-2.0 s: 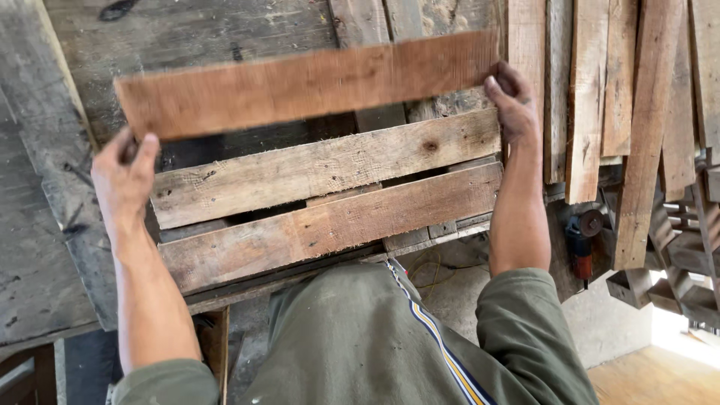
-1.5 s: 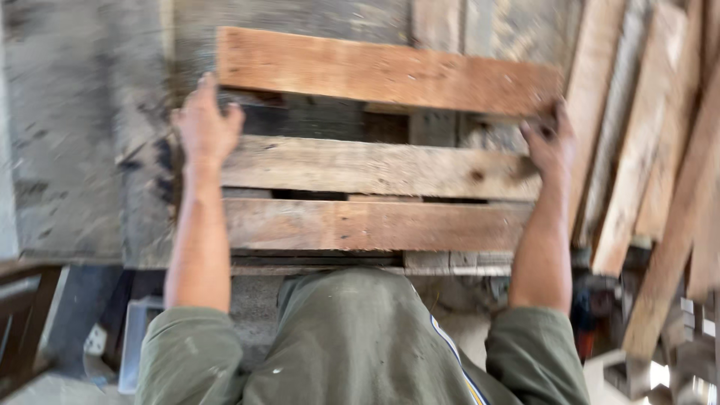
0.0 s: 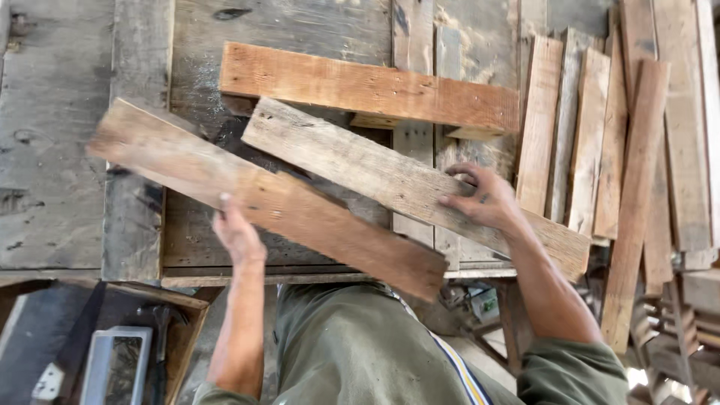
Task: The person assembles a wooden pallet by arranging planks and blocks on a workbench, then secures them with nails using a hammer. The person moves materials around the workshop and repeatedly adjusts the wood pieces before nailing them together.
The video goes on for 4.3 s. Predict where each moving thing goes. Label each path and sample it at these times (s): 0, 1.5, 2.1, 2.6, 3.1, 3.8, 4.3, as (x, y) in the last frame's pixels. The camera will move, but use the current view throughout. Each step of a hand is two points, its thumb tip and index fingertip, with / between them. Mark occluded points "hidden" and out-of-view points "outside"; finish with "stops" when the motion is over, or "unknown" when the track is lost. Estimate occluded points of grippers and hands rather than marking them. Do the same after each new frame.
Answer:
orange plank with blocks: (369, 90) (369, 90) (365, 79) (322, 132) (383, 116) (386, 132) (402, 131)
pale knotted plank with blocks: (416, 186) (532, 143) (525, 155) stops
brown two-tone plank with blocks: (268, 200) (205, 118) (175, 129) (167, 107) (164, 101) (167, 104) (184, 113)
left hand: (224, 193)/(236, 193) (206, 187)/(202, 179) (149, 172)/(141, 167) (142, 170)/(136, 167) (148, 171)/(144, 169) (146, 172)/(145, 172) (184, 189)/(167, 172)
right hand: (440, 202)/(447, 170) (518, 164)/(543, 152) (441, 136)/(441, 69) (383, 248)/(408, 180) (355, 189)/(415, 156) (376, 223)/(420, 192) (433, 242)/(452, 218)

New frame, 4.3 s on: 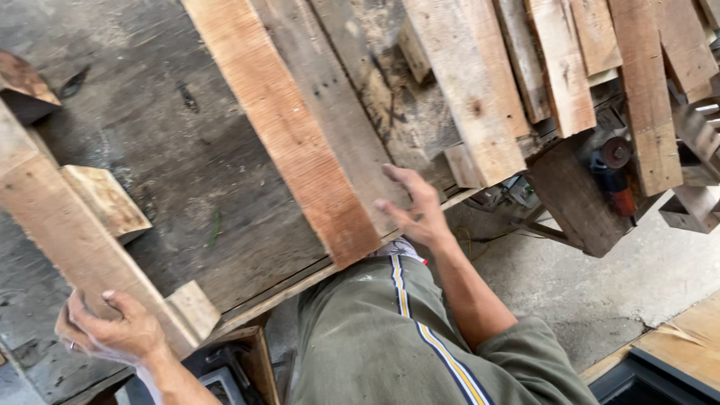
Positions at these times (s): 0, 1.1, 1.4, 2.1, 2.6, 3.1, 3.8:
orange plank with blocks: (276, 113) (273, 71) (273, 101) (286, 120) (331, 186) (302, 147) (302, 147)
pale knotted plank with blocks: (456, 68) (470, 30) (465, 52) (459, 54) (478, 110) (464, 69) (477, 70)
brown two-tone plank with blocks: (62, 231) (89, 241) (96, 244) (96, 244) (96, 244) (96, 244) (156, 291)
left hand: (112, 294)/(83, 292) (291, 151)/(279, 160) (290, 153)/(266, 153) (297, 147)/(264, 149) (302, 161)/(295, 167) (191, 272)/(121, 292) (196, 305)/(109, 314)
right hand: (377, 205)/(386, 168) (480, 174)/(530, 129) (480, 171)/(521, 130) (477, 168)/(515, 126) (478, 179)/(510, 134) (482, 180)/(516, 133) (484, 175)/(520, 132)

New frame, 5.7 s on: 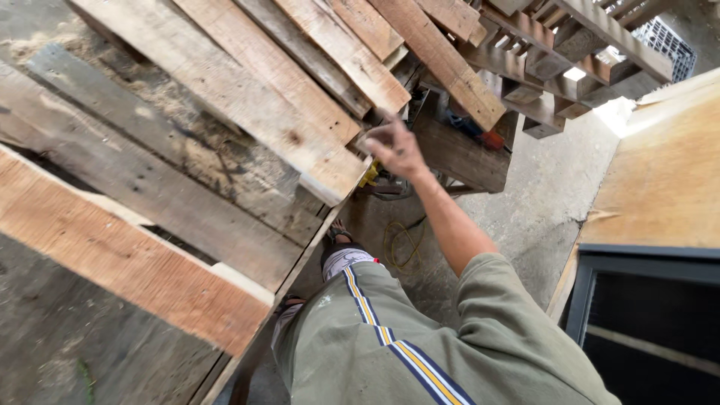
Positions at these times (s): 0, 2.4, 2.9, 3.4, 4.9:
pale knotted plank with blocks: (225, 84) (225, 84) (225, 84) (225, 84) (260, 104)
long reddish plank: (433, 56) hidden hidden (217, 317) (230, 286)
right hand: (370, 148)/(384, 111) (326, 223)/(367, 165) (364, 191)/(358, 154) (293, 132)/(265, 107) (360, 178)/(346, 177)

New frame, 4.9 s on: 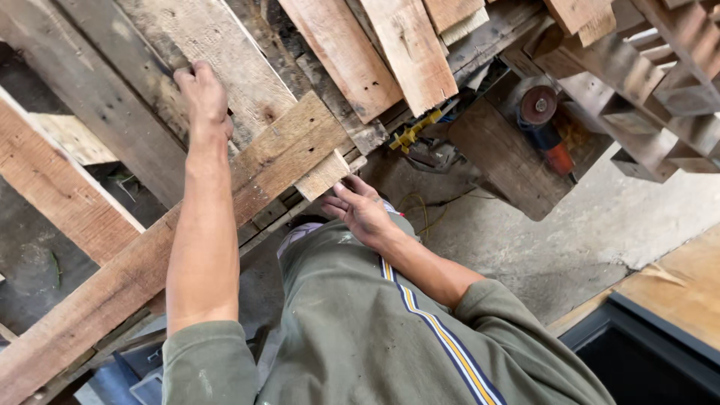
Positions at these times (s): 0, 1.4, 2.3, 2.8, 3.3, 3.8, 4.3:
pale knotted plank with blocks: (225, 68) (134, 179) stops
long reddish plank: (146, 264) (179, 261) (147, 295) (104, 344) (100, 338) (97, 348) (94, 357)
left hand: (200, 59)/(195, 58) (309, 207)/(275, 146) outside outside (21, 404)/outside outside outside
right hand: (338, 181)/(331, 168) (355, 165)/(359, 140) (350, 177)/(348, 155) (346, 172)/(352, 151) (367, 146)/(387, 122) (348, 161)/(364, 145) (294, 178)/(307, 163)

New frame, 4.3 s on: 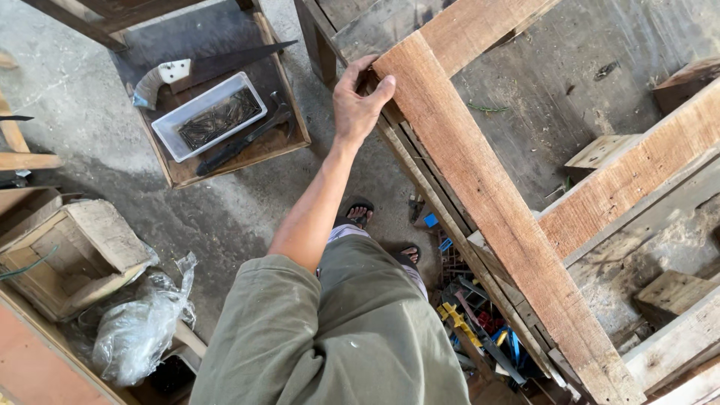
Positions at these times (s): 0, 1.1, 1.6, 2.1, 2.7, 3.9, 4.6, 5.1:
long reddish plank: (501, 219) (489, 219) (471, 204) (494, 216) stops
claw hammer with black handle: (248, 138) (248, 138) (248, 138) (248, 138) (248, 138) (266, 141) (373, 318) (367, 402)
handful of nails: hidden hidden hidden hidden hidden (224, 108) (198, 123) (323, 168)
left hand: (392, 83)/(379, 60) (379, 80)/(361, 75) (361, 74)/(351, 57) (322, 142)/(322, 139) (230, 222)/(220, 216) (224, 111)/(225, 105) (189, 109)/(189, 112) (327, 164)/(330, 162)
right hand: (625, 383)/(634, 392) outside outside (589, 402)/(599, 404) (417, 274)/(423, 271) (288, 134)/(293, 136) (369, 293)/(368, 300) (363, 361)/(362, 367)

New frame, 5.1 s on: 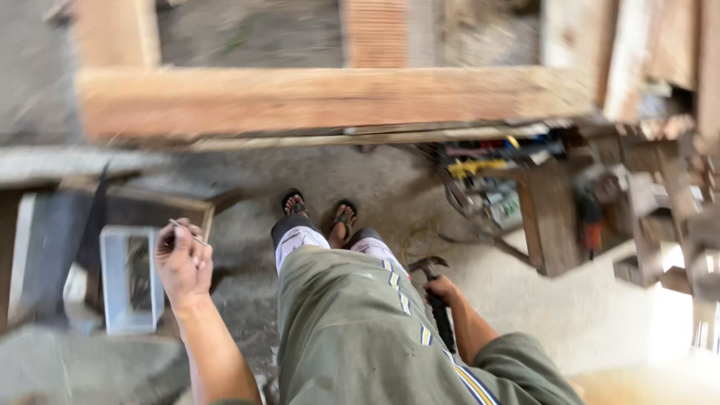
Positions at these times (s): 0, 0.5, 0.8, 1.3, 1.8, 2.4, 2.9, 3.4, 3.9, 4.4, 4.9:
claw hammer with black handle: (439, 306) (454, 303) (495, 296) (611, 240) outside outside outside outside outside outside outside
handful of nails: (183, 234) (506, 91) (585, 67) (591, 64) (592, 65) (587, 69) (575, 67) (562, 65) (549, 63) (559, 75) (581, 75)
single steel nail: hidden hidden (530, 86) (499, 72) (497, 74) (485, 77) (484, 77) stops
left hand: (180, 229)/(183, 225) (525, 95)/(522, 94) (602, 68)/(595, 66) (602, 61)/(599, 57) (606, 63)/(601, 58) (598, 66)/(598, 60) (586, 68)/(591, 64) (588, 69)/(586, 67) (558, 39)/(561, 51) (546, 37)/(567, 48) (603, 75)/(590, 61)
right hand: (416, 283)/(420, 287) (436, 283)/(432, 285) (472, 282)/(466, 280) (570, 241)/(572, 229) (624, 181)/(626, 159) outside (705, 112)/outside (691, 120)/(710, 80) (646, 139)/(650, 117) (633, 87)/(657, 60) (604, 96)/(604, 80)

